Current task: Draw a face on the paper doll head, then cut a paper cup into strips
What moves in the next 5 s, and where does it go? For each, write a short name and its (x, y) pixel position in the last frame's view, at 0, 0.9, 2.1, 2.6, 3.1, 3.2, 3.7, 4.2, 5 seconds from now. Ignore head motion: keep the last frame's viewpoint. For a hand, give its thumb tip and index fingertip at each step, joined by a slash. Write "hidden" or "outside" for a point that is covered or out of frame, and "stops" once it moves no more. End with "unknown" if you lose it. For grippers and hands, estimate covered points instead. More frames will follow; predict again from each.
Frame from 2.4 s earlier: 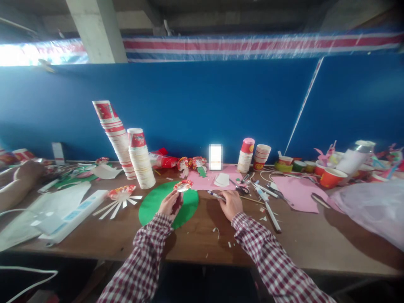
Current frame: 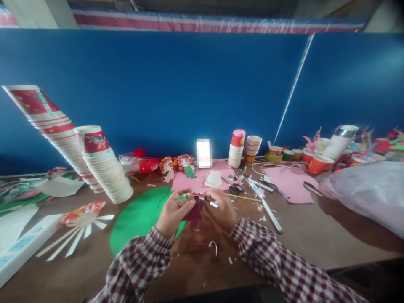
paper doll head with red curls: (194, 194) (194, 198) (195, 215) (193, 210) (190, 222) (188, 221) (192, 240) (168, 275) (195, 239)
dark red paper doll body: (194, 212) (188, 205) (197, 232) (196, 226) (214, 234) (214, 234) (219, 244) (233, 247) (244, 215)
white marker with purple tip: (211, 202) (201, 203) (215, 203) stops
left hand: (197, 201)/(190, 189) (171, 195)/(182, 195) (194, 224)/(197, 208) (182, 208)/(185, 200) (197, 216)/(200, 211) (195, 215)/(196, 210) (200, 244)/(197, 236) (162, 278)/(164, 285) (187, 247)/(201, 237)
right hand: (203, 199)/(202, 199) (205, 204)/(202, 205) (202, 217)/(202, 211) (201, 216)/(203, 216) (206, 213)/(201, 196) (212, 210)/(205, 201) (206, 247)/(202, 252) (218, 237)/(217, 241) (249, 207)/(245, 199)

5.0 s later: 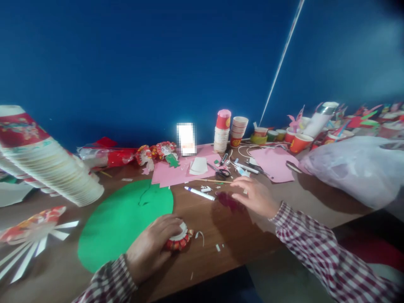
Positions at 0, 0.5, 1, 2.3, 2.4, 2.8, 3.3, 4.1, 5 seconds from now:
paper doll head with red curls: (179, 235) (187, 218) stops
white and blue glue tube: (242, 172) (242, 172) (242, 172) (212, 201) (217, 201) (223, 209) (195, 200) (192, 202) (191, 201)
left hand: (170, 244)/(185, 232) (183, 220)/(193, 213) (176, 224)/(192, 216) (188, 196)/(189, 199) (196, 185)/(195, 187) (193, 208)/(197, 207) (188, 228)/(191, 221) stops
right hand: (235, 193)/(231, 185) (258, 179)/(258, 181) (249, 187)/(256, 187) (221, 202)/(217, 200) (226, 199)/(222, 199) (228, 208)/(225, 204) (194, 202)/(192, 199) (192, 206)/(189, 203) (192, 203)/(188, 201)

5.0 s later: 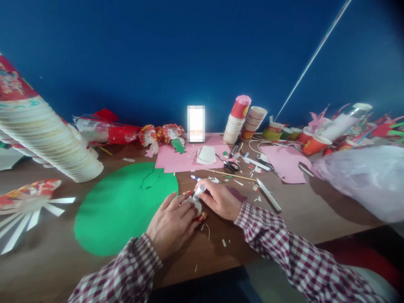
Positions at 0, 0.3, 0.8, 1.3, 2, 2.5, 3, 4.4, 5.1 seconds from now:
dark red paper doll body: (239, 194) (239, 194) (239, 194) (239, 194) (239, 194) (239, 194) (239, 194) (214, 239) (218, 242)
white and blue glue tube: (199, 191) (200, 190) (226, 169) (230, 180) (234, 175) (238, 173) (237, 172) (239, 202) (229, 203)
left hand: (198, 220)/(200, 212) (198, 220)/(200, 213) (198, 219)/(201, 212) (198, 221)/(201, 210) (198, 221)/(202, 212) (198, 221)/(201, 211) (198, 221)/(202, 210) (214, 227)/(216, 236) (216, 231)/(223, 233)
right hand: (202, 194)/(197, 191) (202, 195)/(198, 191) (229, 168)/(226, 166) (231, 180)/(229, 177) (238, 172)/(236, 171) (244, 169)/(239, 167) (246, 168)/(240, 164) (246, 207)/(243, 194) (232, 209)/(228, 198)

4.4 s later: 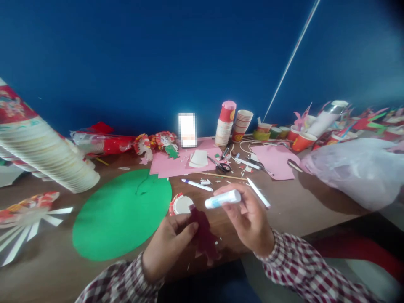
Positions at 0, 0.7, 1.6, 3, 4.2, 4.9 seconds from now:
paper doll head with red curls: (182, 205) (182, 205) (182, 205) (179, 211) (169, 234) (171, 199)
dark red paper doll body: (203, 236) (207, 239) (199, 255) (214, 232) (213, 244) (198, 218)
white and blue glue tube: (223, 199) (215, 201) (252, 179) stops
left hand: (201, 224)/(204, 233) (204, 228)/(211, 230) (197, 252)/(211, 247) (176, 217)/(172, 214) (166, 222)/(168, 217) (169, 198)/(168, 193)
right hand: (227, 203)/(223, 192) (216, 206)/(212, 196) (240, 188)/(235, 186) (219, 222)/(221, 222) (216, 233)/(202, 235) (197, 217)/(193, 212)

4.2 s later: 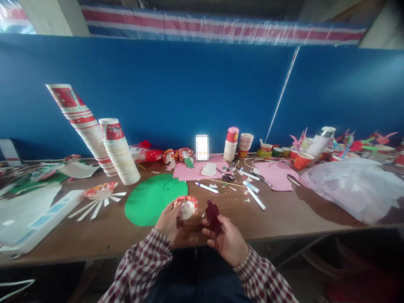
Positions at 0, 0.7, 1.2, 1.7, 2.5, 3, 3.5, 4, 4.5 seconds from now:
paper doll head with red curls: (186, 207) (190, 184) (191, 162) stops
dark red paper doll body: (213, 218) (205, 199) (197, 174) (196, 174) (193, 177) stops
left hand: (184, 202)/(186, 200) (188, 185)/(187, 182) (189, 161)/(187, 159) unknown
right hand: (216, 215)/(207, 215) (204, 200)/(202, 199) (197, 172)/(196, 172) (196, 173)/(195, 175) stops

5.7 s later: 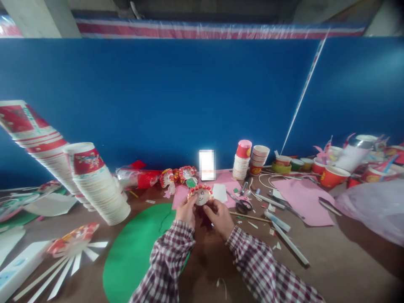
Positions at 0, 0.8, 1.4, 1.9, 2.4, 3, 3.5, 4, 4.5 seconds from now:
paper doll head with red curls: (201, 196) (208, 192) (208, 193) stops
dark red paper doll body: (202, 215) (207, 214) (209, 216) stops
right hand: (204, 206)/(203, 205) (210, 200)/(209, 203) (210, 200)/(211, 205) (214, 198)/(214, 203) (217, 197)/(219, 202) (217, 197)/(219, 204) (217, 198)/(219, 203) (215, 199)/(217, 203) (214, 200)/(216, 202)

